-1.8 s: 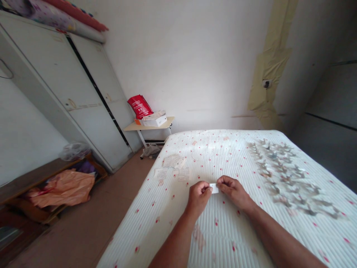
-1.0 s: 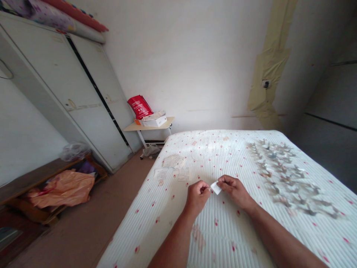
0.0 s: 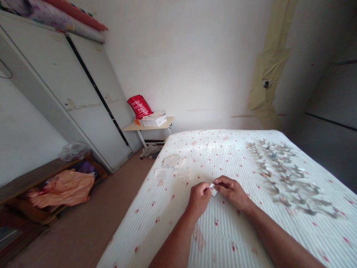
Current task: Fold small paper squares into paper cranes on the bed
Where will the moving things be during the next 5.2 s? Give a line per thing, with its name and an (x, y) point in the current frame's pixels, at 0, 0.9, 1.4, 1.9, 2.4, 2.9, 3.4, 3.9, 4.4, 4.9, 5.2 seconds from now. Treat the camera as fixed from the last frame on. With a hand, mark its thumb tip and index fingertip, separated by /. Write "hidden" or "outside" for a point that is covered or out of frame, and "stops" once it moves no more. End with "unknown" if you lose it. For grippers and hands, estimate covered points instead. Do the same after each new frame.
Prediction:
left hand: (210, 189)/(210, 195) (208, 190)/(209, 194) (215, 198)/(215, 196) (212, 196)/(214, 194) (213, 197)/(214, 193) (212, 197)/(214, 193) (212, 197)/(214, 193) (211, 197)/(213, 193) (209, 196)/(213, 191) (214, 197)/(213, 192) (212, 197)/(213, 191)
right hand: (215, 186)/(215, 186) (219, 188)/(219, 192) (222, 190)/(222, 192) (221, 190)/(219, 192) (221, 190)/(219, 191) (221, 194)/(218, 190) (224, 195)/(219, 190) (225, 194)/(218, 191) (223, 193)/(219, 192) (223, 192)/(219, 191) (221, 191)/(219, 191)

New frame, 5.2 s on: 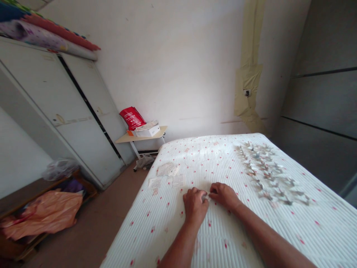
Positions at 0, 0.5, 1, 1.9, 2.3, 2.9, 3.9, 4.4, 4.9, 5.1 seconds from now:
small white folded paper square: (208, 197) (208, 196) (208, 195) (207, 194) (206, 193) (208, 181) (211, 183) stops
left hand: (205, 200)/(206, 195) (209, 201)/(206, 195) (208, 200)/(206, 194) (205, 200)/(206, 195) (202, 198)/(205, 197) (207, 183)/(205, 183) (207, 182)/(208, 181) (209, 183)/(210, 181) stops
right hand: (213, 194)/(212, 194) (215, 192)/(212, 193) (215, 191)/(212, 191) (216, 196)/(211, 193) (212, 194)/(212, 195) (212, 185)/(213, 184) (215, 186)/(213, 181) (213, 182)/(214, 186) stops

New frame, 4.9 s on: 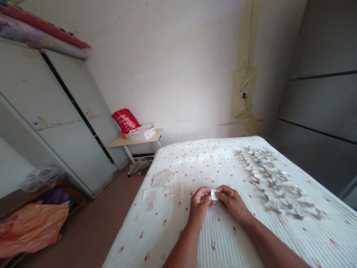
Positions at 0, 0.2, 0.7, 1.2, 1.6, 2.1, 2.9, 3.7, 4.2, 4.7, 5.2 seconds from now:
small white folded paper square: (214, 195) (215, 195) (214, 198) (215, 199) (212, 197) (211, 197) (213, 204) (211, 200) (212, 206) stops
left hand: (212, 196)/(212, 192) (211, 196)/(212, 192) (210, 200)/(213, 192) (212, 199)/(214, 194) (211, 198)/(211, 193) (209, 198)/(210, 193) (212, 200)/(207, 200) (211, 199)/(209, 200) (210, 206)/(211, 205) (207, 206)/(208, 206) (206, 206)/(208, 206)
right hand: (216, 192)/(218, 198) (216, 192)/(218, 198) (215, 191)/(217, 200) (216, 192)/(216, 200) (214, 199)/(214, 200) (213, 198)/(213, 199) (213, 201)/(218, 205) (218, 199)/(216, 196) (218, 206)/(216, 209) (217, 205)/(215, 208) (216, 202)/(215, 206)

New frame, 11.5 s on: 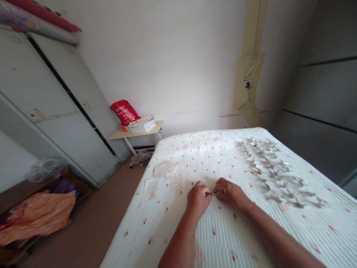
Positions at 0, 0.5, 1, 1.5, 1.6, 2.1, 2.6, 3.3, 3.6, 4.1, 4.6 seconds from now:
right hand: (222, 195)/(214, 195) (218, 194)/(214, 198) (218, 193)/(214, 196) (217, 192)/(215, 194) (217, 192)/(215, 194) (217, 192)/(215, 193) (219, 191)/(218, 191) (218, 192)/(217, 190) (222, 192)/(217, 190) (220, 194)/(215, 193) (219, 193)/(212, 187)

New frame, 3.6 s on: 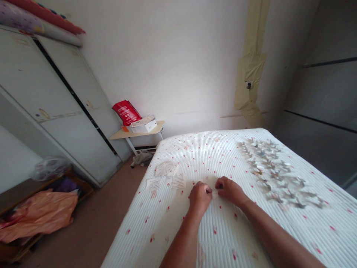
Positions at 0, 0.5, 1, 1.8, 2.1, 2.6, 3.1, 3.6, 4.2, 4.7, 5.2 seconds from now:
left hand: (207, 194)/(211, 193) (207, 195)/(209, 190) (208, 195)/(209, 191) (208, 195)/(210, 190) (208, 195)/(209, 192) (206, 190)/(208, 190) (207, 193)/(210, 194) (207, 195)/(211, 195) (206, 194)/(210, 196) (206, 195)/(212, 195) (209, 197)/(213, 200)
right hand: (223, 192)/(218, 189) (221, 194)/(216, 192) (219, 193)/(213, 187) (217, 193)/(214, 188) (217, 192)/(215, 189) (215, 187)/(215, 190) (214, 191)/(214, 194) (217, 193)/(216, 198) (218, 190)/(217, 195) stops

